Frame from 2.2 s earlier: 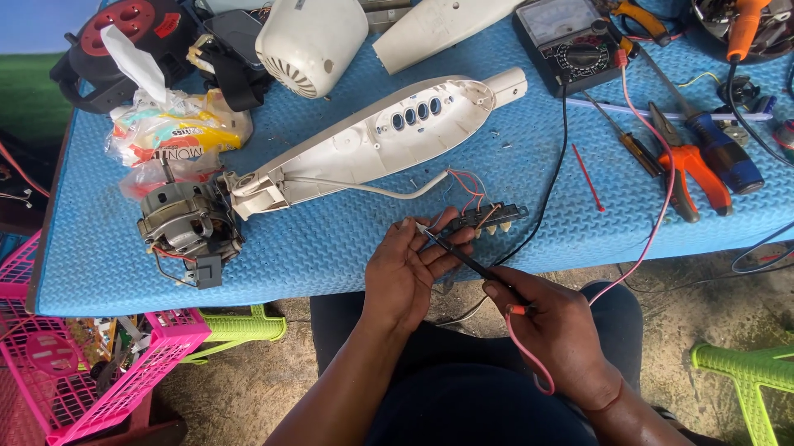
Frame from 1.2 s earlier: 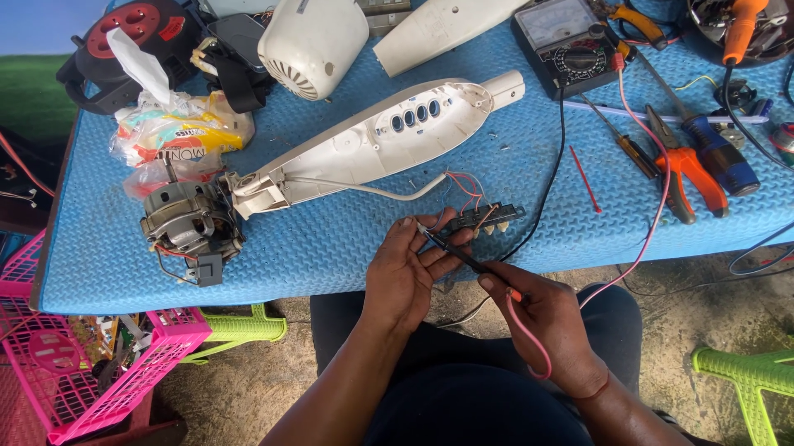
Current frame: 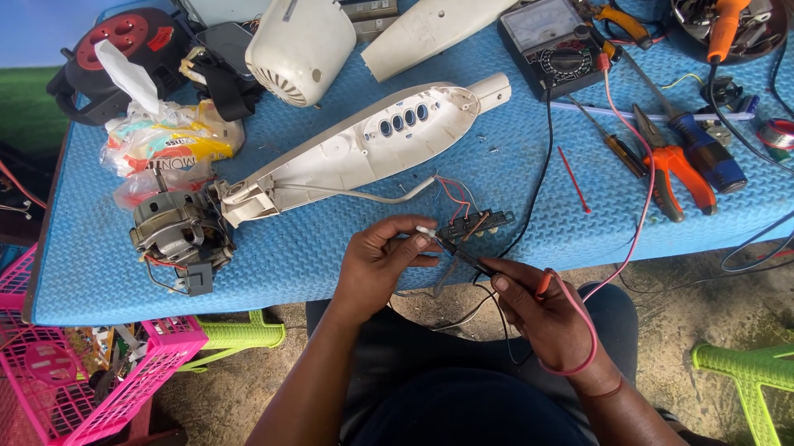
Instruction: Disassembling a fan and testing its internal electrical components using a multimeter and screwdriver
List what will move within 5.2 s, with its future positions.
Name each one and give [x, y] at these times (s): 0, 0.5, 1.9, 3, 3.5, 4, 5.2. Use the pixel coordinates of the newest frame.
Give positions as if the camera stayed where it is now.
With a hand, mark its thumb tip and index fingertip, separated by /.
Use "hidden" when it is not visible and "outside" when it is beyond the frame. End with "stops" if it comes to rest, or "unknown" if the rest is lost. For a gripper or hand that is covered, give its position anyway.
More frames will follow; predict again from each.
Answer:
black multimeter probe: [469, 259] [472, 253] [446, 254] [439, 248] [439, 248] [443, 258] [444, 261]
red multimeter probe: [543, 285] [539, 289] [512, 289] [505, 278] [499, 286] hidden [517, 230]
black fan switch block with wires: [478, 224] [475, 225] [468, 220] [469, 219] [471, 217] [468, 216] [456, 221]
left hand: [425, 240]/[435, 226] [426, 239]/[437, 229] [408, 218]/[427, 213] [406, 219]/[420, 202] [420, 225]/[417, 191] [419, 222]/[419, 190] [427, 228]/[428, 195]
right hand: [499, 280]/[479, 260] [500, 276]/[488, 253] [473, 279]/[459, 258] [463, 274]/[448, 264] [463, 276]/[446, 254] [740, 280]/[775, 293] [484, 228]/[484, 216]

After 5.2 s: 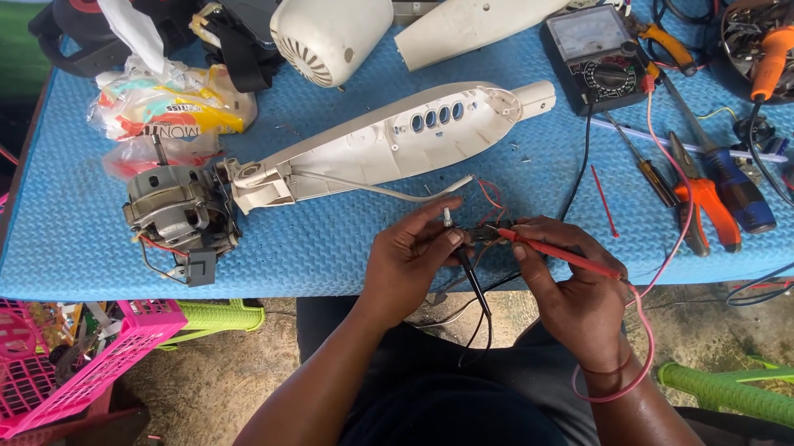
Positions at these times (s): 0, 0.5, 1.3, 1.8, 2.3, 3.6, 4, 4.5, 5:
red multimeter probe: [558, 253] [555, 257] [552, 252] [553, 246] [575, 243] [575, 242] [604, 233] [597, 231] [595, 227]
right hand: [522, 247]/[523, 233] [514, 248]/[512, 234] [516, 247]/[511, 229] [518, 245]/[514, 229] [535, 239]/[532, 224] [533, 238]/[524, 224] [560, 226]/[560, 223] [556, 228]/[557, 223] [555, 224]/[552, 218]

